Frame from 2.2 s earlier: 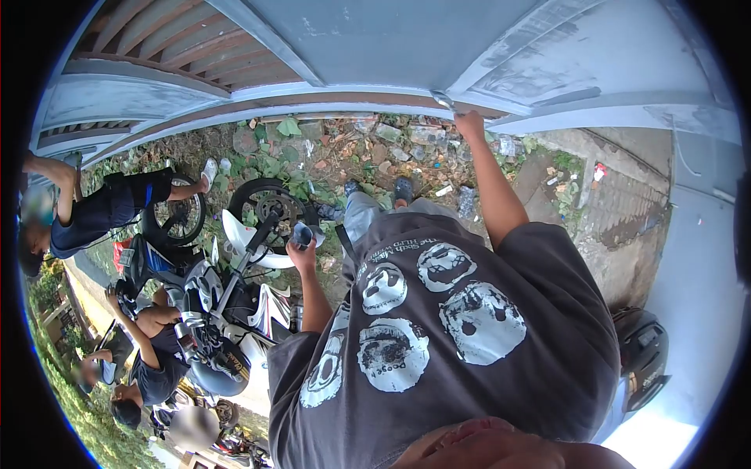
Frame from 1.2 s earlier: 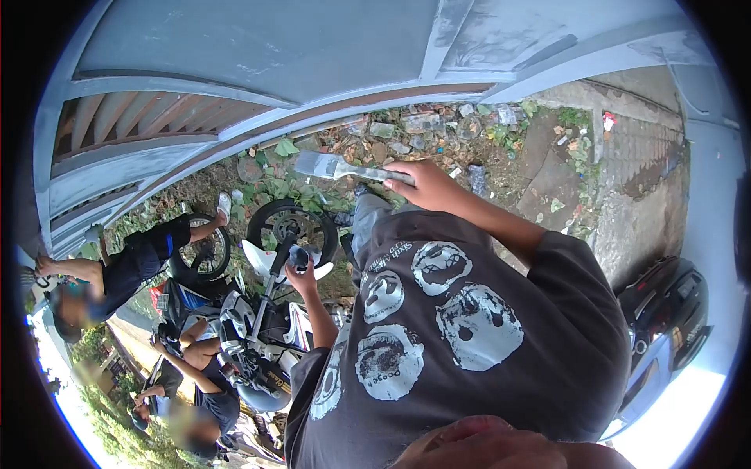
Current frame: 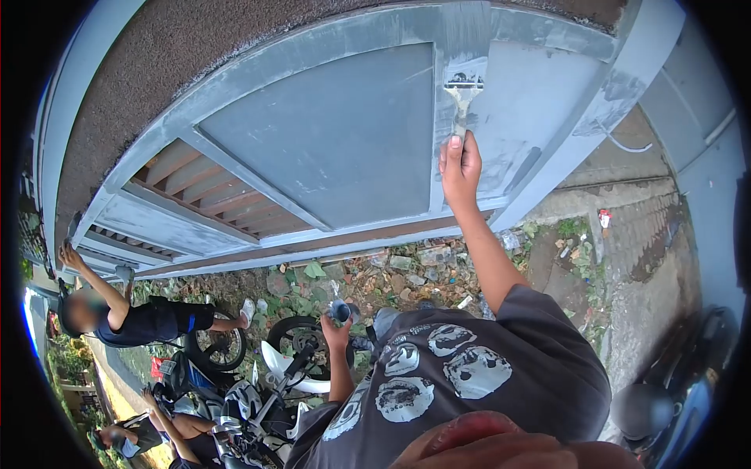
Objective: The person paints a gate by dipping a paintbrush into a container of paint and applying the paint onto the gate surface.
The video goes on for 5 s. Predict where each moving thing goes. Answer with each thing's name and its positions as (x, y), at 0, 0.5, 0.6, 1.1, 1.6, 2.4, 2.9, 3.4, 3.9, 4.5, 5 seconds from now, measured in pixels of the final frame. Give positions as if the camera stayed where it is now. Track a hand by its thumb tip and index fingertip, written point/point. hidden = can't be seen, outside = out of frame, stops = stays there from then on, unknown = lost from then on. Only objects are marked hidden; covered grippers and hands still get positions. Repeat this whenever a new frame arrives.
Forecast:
paintbrush with pale handle: (462, 103) (462, 118) (438, 142) (396, 266) (382, 289) (374, 302) (380, 292) (388, 280) (402, 263) (418, 238) (354, 239)
small plastic paint cup: (339, 312) (337, 326) (335, 315) (333, 266) (368, 280) (368, 295) (356, 295) (354, 290) (352, 293) (342, 296) (333, 314)
left hand: (351, 318)/(333, 314) (347, 330)/(328, 328) (346, 321)/(327, 315) (352, 278)/(322, 258) (375, 297)/(355, 275) (380, 309)/(356, 289) (369, 308)/(345, 290) (364, 306)/(340, 288) (366, 305)/(342, 288) (353, 311)/(328, 297) (346, 326)/(320, 315)
right hand: (453, 139)/(443, 149) (454, 157)/(444, 167) (438, 181)/(434, 188) (438, 271)/(438, 253) (412, 299)/(393, 276) (381, 306)/(382, 297) (397, 282)/(400, 277) (423, 250)/(429, 247) (434, 221)/(446, 236) (445, 215)/(452, 223) (348, 238)/(351, 230)

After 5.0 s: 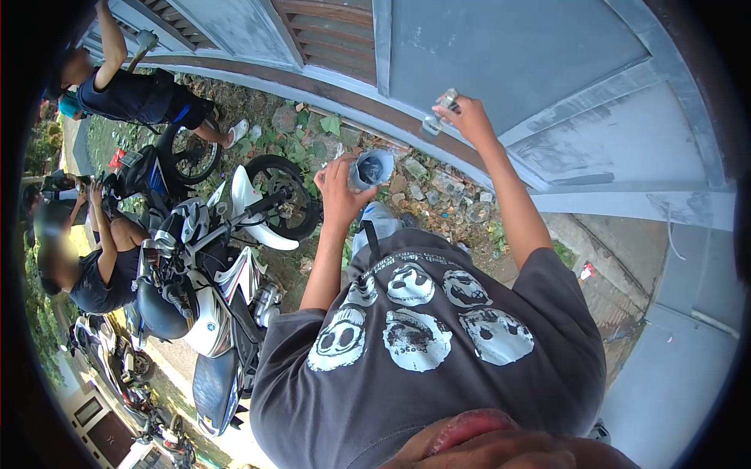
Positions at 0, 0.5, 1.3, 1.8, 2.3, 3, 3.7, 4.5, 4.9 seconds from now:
paintbrush with pale handle: (439, 114) (416, 50) (443, 50) (443, 44) (437, 39) (451, 14) (456, 43) (489, 69) (529, 40)
small plastic paint cup: (371, 169) (356, 178) (367, 174) (360, 175) (357, 173) (362, 171) (366, 164) (378, 152) (387, 150)
left hand: (375, 189)/(358, 162) (362, 196)/(340, 172) (370, 194)/(353, 166) (365, 195)/(344, 169) (362, 195)/(341, 167) (364, 190)/(346, 163) (369, 185)/(351, 158) (377, 172)/(363, 145) (386, 171)/(372, 142)
right hand: (436, 108)/(440, 104) (407, 47)/(418, 35) (445, 37)/(451, 32) (445, 31)/(451, 27) (432, 29)/(442, 24) (451, 8)/(462, 6) (451, 40)/(458, 32) (490, 67)/(496, 62) (535, 56)/(544, 46)

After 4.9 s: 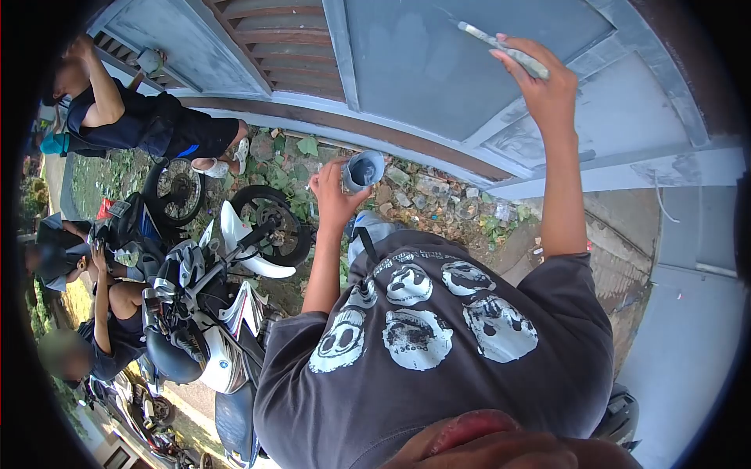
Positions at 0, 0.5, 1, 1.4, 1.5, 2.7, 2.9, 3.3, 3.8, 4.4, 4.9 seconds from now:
paintbrush with pale handle: (487, 39) (411, 108) (372, 47) (364, 26) outside (436, 12) outside (377, 71) outside (380, 2) (378, 66)
small plastic paint cup: (364, 170) (343, 189) (327, 205) (334, 196) (337, 194) (373, 169) (351, 160) (315, 153) (317, 151) (304, 145) (277, 164)
left hand: (367, 190)/(348, 164) (349, 207)/(326, 185) (337, 222)/(310, 202) (341, 213)/(316, 191) (344, 212)/(319, 190) (375, 190)/(358, 161) (354, 181)/(334, 153) (319, 169)/(301, 145) (322, 167)/(303, 143) (311, 163)/(292, 140) (286, 179)/(262, 166)
right hand: (495, 55)/(503, 42) (417, 93)/(419, 86) (363, 37)/(377, 30) (356, 30)/(367, 19) outside (447, 85)/(449, 78) (398, 51)/(391, 48) (379, 94)/(369, 89) (408, 36)/(400, 34) (385, 44)/(370, 38) (379, 95)/(371, 89)

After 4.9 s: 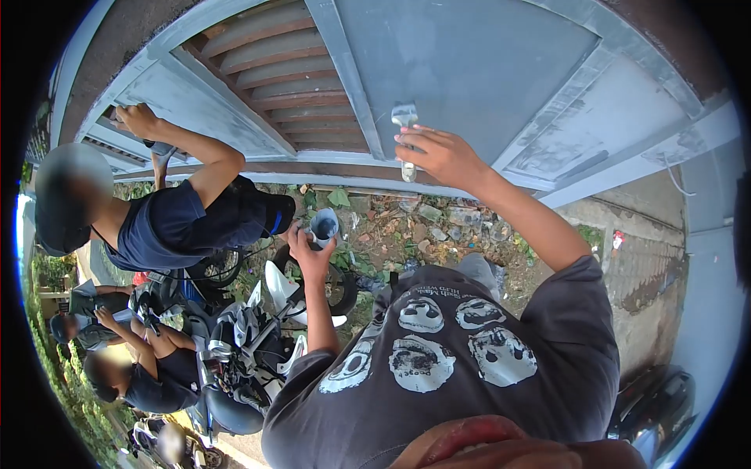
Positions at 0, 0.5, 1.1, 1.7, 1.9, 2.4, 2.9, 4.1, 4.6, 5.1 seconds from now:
paintbrush with pale handle: (406, 129) (508, 168) (524, 210) (499, 217) (483, 218) (518, 235) (573, 260) (580, 281) (597, 290) (594, 302)
small plastic paint cup: (323, 226) (422, 213) (462, 206) (470, 222) (462, 221) (488, 237) (536, 259) (530, 268) (525, 271) (534, 277)
left hand: (334, 239)/(309, 230) (424, 231)/(405, 207) (461, 221)/(452, 193) (466, 238)/(464, 210) (461, 238)/(455, 212) (485, 254)/(482, 227) (533, 274)/(531, 252) (529, 285)/(518, 265) (525, 287)/(512, 269) (531, 294)/(524, 273)
right hand: (412, 156)/(404, 152) (541, 163)/(539, 159) (558, 212)/(555, 208) (506, 219)/(513, 215) (488, 224)/(491, 217) (522, 244)/(523, 234) (576, 265)/(577, 254) (595, 282)/(598, 274) (610, 293)/(614, 286) (604, 306)/(605, 300)

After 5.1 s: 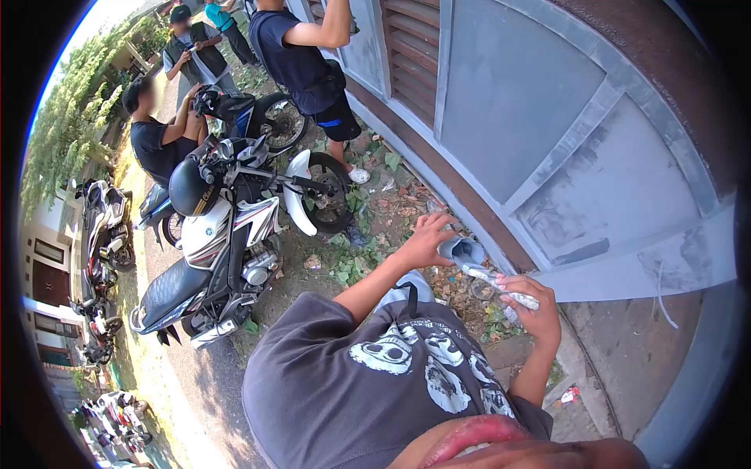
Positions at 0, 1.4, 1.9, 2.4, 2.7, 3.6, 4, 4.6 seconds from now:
paintbrush with pale handle: (493, 280) (547, 289) (596, 135) (606, 106) (610, 131) (600, 188) (481, 213) (502, 207)
small plastic paint cup: (461, 251) (400, 235) (390, 202) (385, 191) (391, 197) (385, 198) stops
left hand: (449, 265)/(456, 237) (394, 249)/(388, 225) (386, 216)/(380, 194) (383, 204)/(377, 183) (387, 208)/(383, 185) (381, 210)/(376, 187) stops
right hand: (502, 301)/(506, 289) (548, 280)/(552, 283) (609, 171)/(616, 161) (591, 149)/(591, 135) (596, 171)/(596, 155) (586, 234)/(582, 218) (506, 247)/(493, 236) (512, 243)/(504, 237)

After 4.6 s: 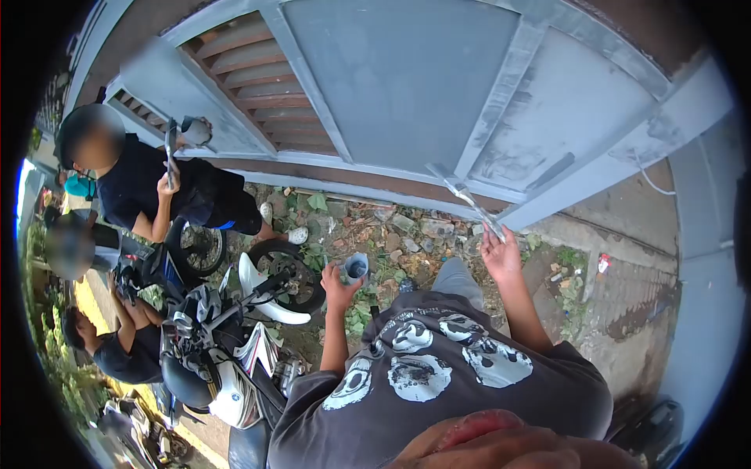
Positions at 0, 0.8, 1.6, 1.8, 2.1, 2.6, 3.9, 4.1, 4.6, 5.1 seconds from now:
paintbrush with pale handle: (469, 199) (562, 144) (545, 90) (544, 89) (545, 86) (543, 85) (522, 135) (545, 117) (522, 126) (491, 188)
right hand: (502, 227)/(490, 225) (547, 171)/(533, 181) (540, 119)/(531, 136) (540, 118)/(530, 133) (541, 116)/(532, 131) (540, 115)/(530, 131) (515, 162)/(510, 171) (537, 152)/(530, 161) (520, 155)/(510, 160) (490, 199)/(484, 206)

